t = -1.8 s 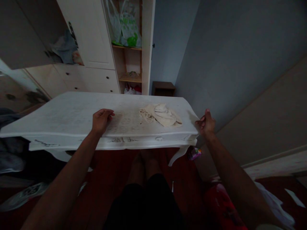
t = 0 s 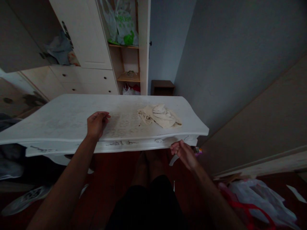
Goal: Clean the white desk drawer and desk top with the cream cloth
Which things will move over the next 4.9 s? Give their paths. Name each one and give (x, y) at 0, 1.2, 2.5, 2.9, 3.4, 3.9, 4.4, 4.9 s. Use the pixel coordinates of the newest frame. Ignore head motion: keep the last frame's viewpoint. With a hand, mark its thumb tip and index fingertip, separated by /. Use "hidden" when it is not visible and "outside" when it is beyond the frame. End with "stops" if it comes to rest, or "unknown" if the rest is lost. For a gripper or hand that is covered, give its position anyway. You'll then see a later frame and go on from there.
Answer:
cream cloth: (160, 116) (160, 116) (160, 116) (160, 116) (160, 116) (160, 116) (164, 118) (161, 142)
white desk drawer: (160, 141) (159, 148) (159, 171) (159, 172) (158, 171) (160, 172) (159, 172) (162, 171)
left hand: (107, 114)/(108, 114) (107, 113)/(107, 113) (108, 116)/(109, 114) (110, 115)/(110, 114) (112, 115)/(113, 116) (127, 109)/(124, 111) (171, 119)/(162, 107) (160, 149)/(157, 135)
right hand: (180, 140)/(174, 146) (163, 150)/(159, 155) (171, 199)/(164, 202) (166, 202)/(159, 207) (167, 202)/(162, 205) (168, 200)/(160, 205) (167, 200)/(159, 201) (169, 202)/(162, 201)

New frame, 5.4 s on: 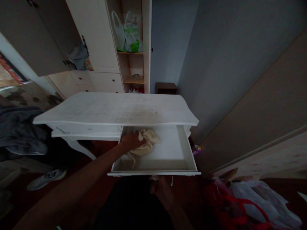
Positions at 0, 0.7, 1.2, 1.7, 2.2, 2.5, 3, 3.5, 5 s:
cream cloth: (143, 144) (138, 149) (135, 152) (137, 148) (141, 144) (157, 140) (164, 136) (164, 152) (143, 146)
right hand: (157, 174)/(152, 177) (158, 177)/(152, 180) (158, 177)/(153, 179) (158, 176)/(152, 179) (157, 176)/(151, 181) (158, 176)/(152, 180) (156, 176)/(152, 180) (157, 175)/(153, 180) (156, 177)/(153, 184)

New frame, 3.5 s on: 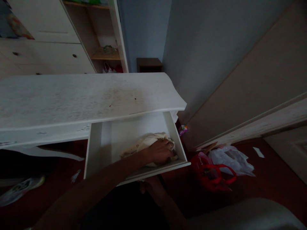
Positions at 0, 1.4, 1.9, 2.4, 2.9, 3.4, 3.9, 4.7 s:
cream cloth: (150, 144) (124, 143) (115, 147) (118, 151) (118, 139) (115, 141) (109, 155) (107, 139)
white desk drawer: (134, 151) (136, 150) (140, 150) (142, 150) stops
left hand: (170, 157)/(172, 157) (144, 135)/(144, 130) (125, 160)/(123, 144) (116, 164)/(125, 149) (118, 139)/(117, 128) (111, 135)/(115, 131) (87, 177)/(105, 157) (92, 140)/(101, 127)

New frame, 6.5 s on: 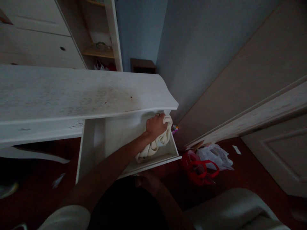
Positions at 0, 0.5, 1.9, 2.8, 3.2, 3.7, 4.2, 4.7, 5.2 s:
cream cloth: (157, 139) (153, 135) (133, 139) (138, 135) (145, 133) (143, 138) (139, 142) (108, 151) (111, 145)
white desk drawer: (128, 149) (127, 150) (136, 146) (134, 147) (132, 148) (133, 147) (131, 146) (133, 146) (136, 145)
left hand: (166, 123)/(163, 119) (150, 111)/(150, 112) (134, 137)/(138, 129) (150, 126)/(146, 115) (158, 124)/(157, 117) (154, 135)/(159, 129) (157, 154)/(166, 148) (112, 164)/(125, 156) (107, 145)/(115, 136)

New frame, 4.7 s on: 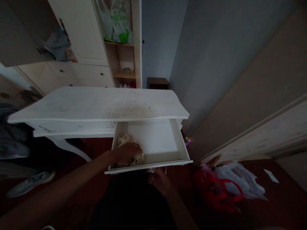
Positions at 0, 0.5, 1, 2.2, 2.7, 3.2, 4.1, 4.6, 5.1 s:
cream cloth: (130, 148) (132, 144) (138, 132) (156, 153) (133, 155) (127, 85) (121, 97) (119, 101) (116, 102)
white desk drawer: (149, 146) (152, 146) (153, 147) (146, 150) (147, 150) (152, 152) (150, 146) (153, 139) (151, 132)
left hand: (132, 159)/(142, 154) (129, 143)/(135, 137) (137, 132)/(138, 124) (154, 155)/(163, 155) (129, 150)/(137, 149) (126, 91)/(124, 89) unknown
right hand: (153, 168)/(150, 170) (152, 169)/(151, 171) (153, 170)/(150, 173) (151, 169)/(152, 174) (152, 170)/(151, 175) (152, 170)/(152, 178) (152, 163)/(145, 172) (155, 147)/(153, 153) (150, 132)/(148, 135)

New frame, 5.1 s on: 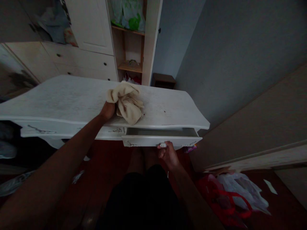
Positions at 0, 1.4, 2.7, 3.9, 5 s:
cream cloth: (128, 102) (134, 108) hidden (176, 140) hidden
white desk drawer: (162, 138) (161, 131) (165, 132) stops
left hand: (118, 96)/(122, 99) (129, 112)/(125, 100) unknown
right hand: (166, 141)/(162, 145) (162, 134)/(159, 138) (190, 112)/(188, 111) stops

